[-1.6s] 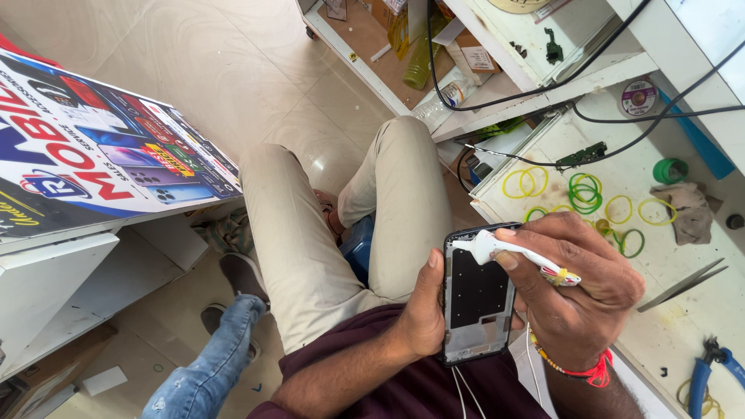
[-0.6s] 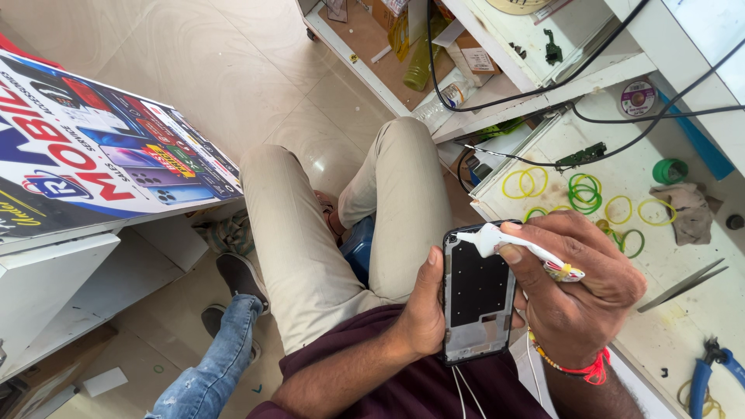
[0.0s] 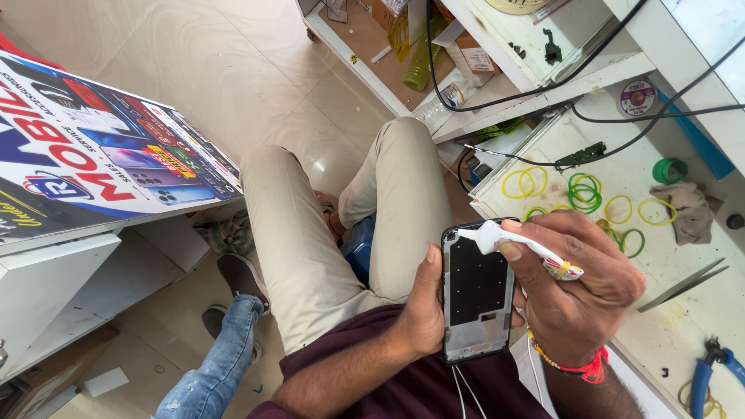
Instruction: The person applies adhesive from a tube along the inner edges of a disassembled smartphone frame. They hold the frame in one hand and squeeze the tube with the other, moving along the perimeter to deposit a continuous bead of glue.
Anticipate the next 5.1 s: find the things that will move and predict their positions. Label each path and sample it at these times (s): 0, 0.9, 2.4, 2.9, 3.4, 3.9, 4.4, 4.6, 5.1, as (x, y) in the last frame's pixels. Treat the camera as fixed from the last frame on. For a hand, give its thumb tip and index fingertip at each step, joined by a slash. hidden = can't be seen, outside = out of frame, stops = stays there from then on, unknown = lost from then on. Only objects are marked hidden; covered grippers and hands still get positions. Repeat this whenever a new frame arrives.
white glue tube: (523, 242) (529, 238) (538, 240) (523, 239) (525, 237) (527, 236) (523, 240) (520, 237) (518, 235)
left hand: (425, 243)/(510, 256) (423, 244)/(507, 254) (419, 245)/(506, 255) (419, 246)/(504, 250) (421, 246)/(505, 252) (419, 245)/(505, 252) (423, 243)/(500, 242) (425, 239)/(506, 243) (427, 234)/(506, 239)

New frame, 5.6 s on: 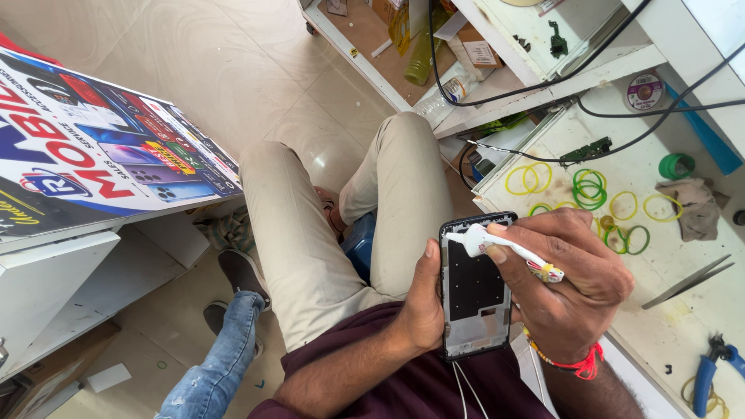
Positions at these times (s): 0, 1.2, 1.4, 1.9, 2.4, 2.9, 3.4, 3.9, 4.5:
black smartphone frame: (476, 286) (474, 286) (474, 288) (475, 289) (477, 287) (468, 282) (437, 261) (442, 270) (397, 259)
white glue tube: (508, 246) (506, 256) (507, 259) (507, 261) (514, 272) (570, 271) (571, 255) (570, 248) (546, 293)
left hand: (425, 240)/(504, 243) (424, 243)/(487, 247) (424, 243)/(490, 249) (424, 245)/(487, 250) (423, 242)/(490, 243) (404, 227)/(503, 235) (353, 262)/(448, 203) (371, 255)/(458, 218) (323, 257)/(393, 207)
right hand: (481, 254)/(495, 240) (486, 257)/(496, 235) (485, 259)/(494, 237) (486, 263)/(495, 241) (498, 278)/(499, 253) (566, 289)/(549, 266) (579, 269)/(558, 247) (560, 256)/(555, 241) (529, 285)/(528, 273)

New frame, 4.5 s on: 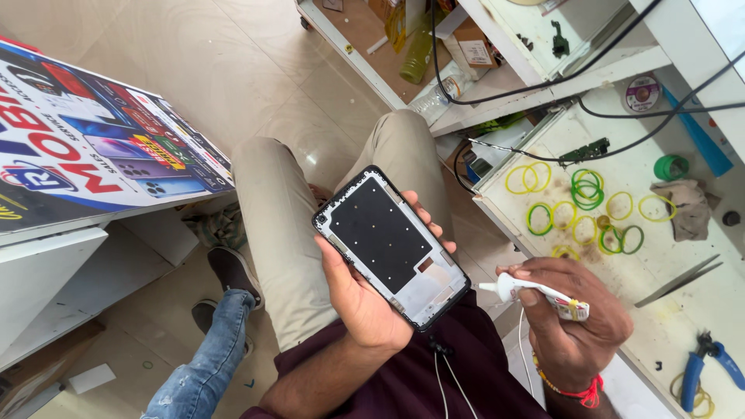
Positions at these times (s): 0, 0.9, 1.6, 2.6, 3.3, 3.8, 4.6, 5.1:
black smartphone frame: (392, 248) (446, 279) (450, 277) (453, 271) (447, 271) stops
white glue tube: (538, 291) (542, 239) (527, 233) (531, 229) stops
left hand: (314, 240)/(392, 194) (383, 253)/(465, 233) (388, 248)/(472, 231) (390, 237)/(474, 227) (386, 239)/(464, 222) (387, 236)/(468, 224) (381, 236)/(464, 219) (384, 237)/(468, 224)
right hand: (522, 282)/(522, 271) (528, 234)/(531, 226) (510, 225)/(517, 219) (514, 219)/(525, 208) (519, 220)/(533, 209) (515, 223)/(527, 212) (519, 221)/(532, 211) (520, 223)/(536, 209)

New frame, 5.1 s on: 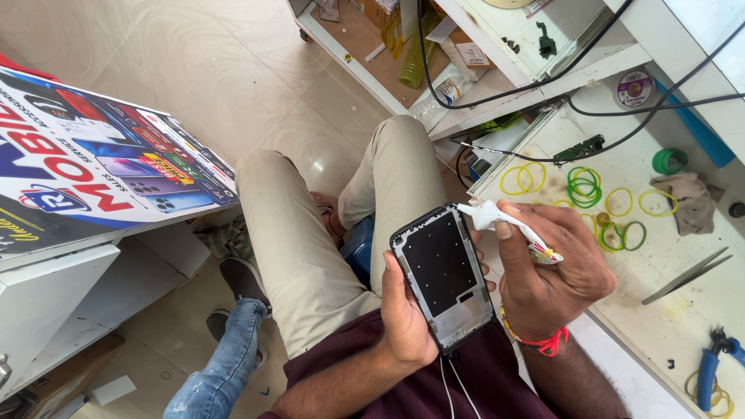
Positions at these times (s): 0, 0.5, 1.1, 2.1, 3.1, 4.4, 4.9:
black smartphone frame: (442, 277) (442, 275) (443, 268) (445, 265) (435, 263) (427, 268) (428, 271)
white glue tube: (513, 223) (504, 226) (495, 230) (497, 235) (489, 241) (487, 244) (486, 248)
left hand: (380, 252)/(459, 230) (383, 250)/(453, 226) (386, 250)/(457, 226) (390, 249)/(462, 228) (378, 251)/(450, 229) (368, 259)/(437, 230) (367, 262)/(438, 232)
right hand: (501, 220)/(511, 205) (495, 220)/(509, 209) (487, 224)/(504, 215) (491, 231)/(506, 221) (485, 238)/(498, 228) (480, 237)/(491, 229) (480, 243)/(489, 234)

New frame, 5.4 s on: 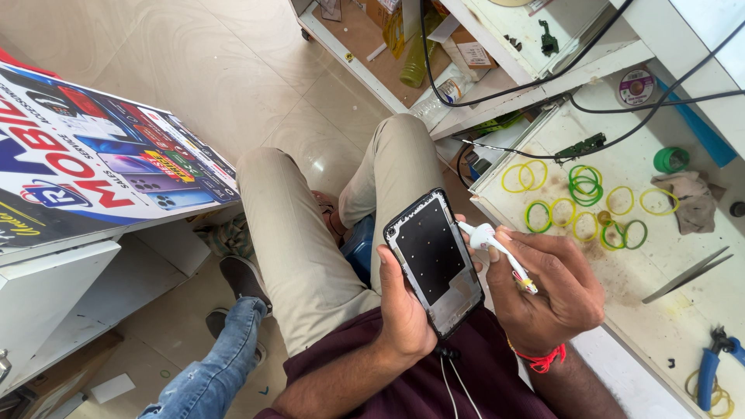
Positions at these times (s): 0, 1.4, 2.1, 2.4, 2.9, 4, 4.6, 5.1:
white glue tube: (501, 249) (501, 256) (504, 261) (502, 258) (499, 258) (497, 261) (502, 263) (504, 265)
left hand: (373, 246)/(454, 218) (370, 245)/(438, 212) (363, 242)/(433, 210) (365, 242)/(435, 210) (363, 247)/(435, 217) (362, 245)/(428, 212) stops
right hand: (495, 243)/(505, 234) (495, 250)/(505, 242) (499, 256)/(509, 245) (496, 251)/(507, 242) (493, 252)/(504, 243) (491, 254)/(501, 243) (496, 255)/(506, 245) (496, 259)/(507, 247)

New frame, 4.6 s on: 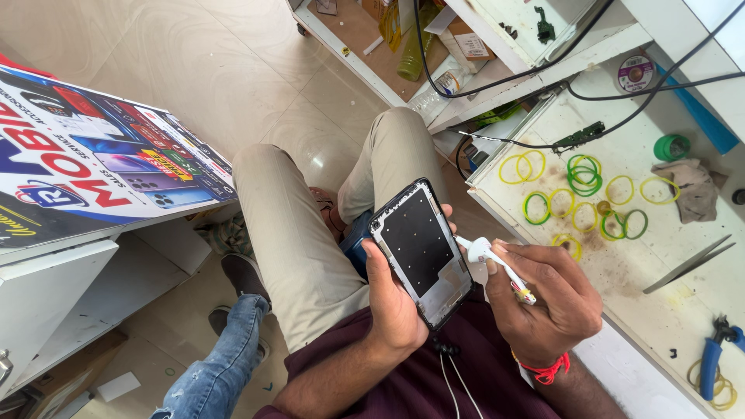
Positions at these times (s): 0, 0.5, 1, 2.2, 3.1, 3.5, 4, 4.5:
black smartphone frame: (420, 254) (421, 253) (418, 253) (411, 247) (407, 245) stops
white glue tube: (499, 262) (501, 264) (499, 266) (499, 275) (503, 283) stops
left hand: (361, 241)/(428, 209) (361, 241)/(428, 206) (357, 241)/(426, 204) (349, 240)/(419, 200) (344, 240)/(411, 197) stops
right hand: (494, 254)/(502, 244) (494, 257)/(504, 246) (493, 260)/(502, 248) (493, 267)/(503, 256) (498, 276)/(506, 265) (497, 280)/(503, 268) stops

